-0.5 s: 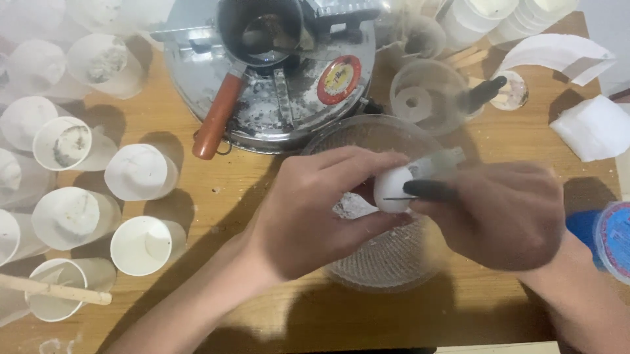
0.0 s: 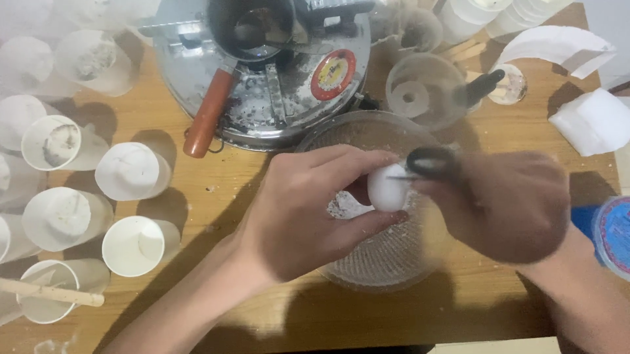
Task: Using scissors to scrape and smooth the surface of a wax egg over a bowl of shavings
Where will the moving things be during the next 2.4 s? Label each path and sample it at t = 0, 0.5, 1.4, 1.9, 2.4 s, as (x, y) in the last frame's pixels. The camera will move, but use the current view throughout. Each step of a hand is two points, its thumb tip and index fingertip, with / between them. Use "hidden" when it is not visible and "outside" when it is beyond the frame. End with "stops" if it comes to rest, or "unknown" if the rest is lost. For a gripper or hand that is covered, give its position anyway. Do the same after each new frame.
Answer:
white wax egg: (388, 188) (386, 187) (388, 195) (383, 176) (400, 191)
left hand: (403, 218)/(393, 164) (402, 210)/(394, 163) (398, 215)/(401, 169) (404, 208)/(400, 152) (414, 223)/(417, 165)

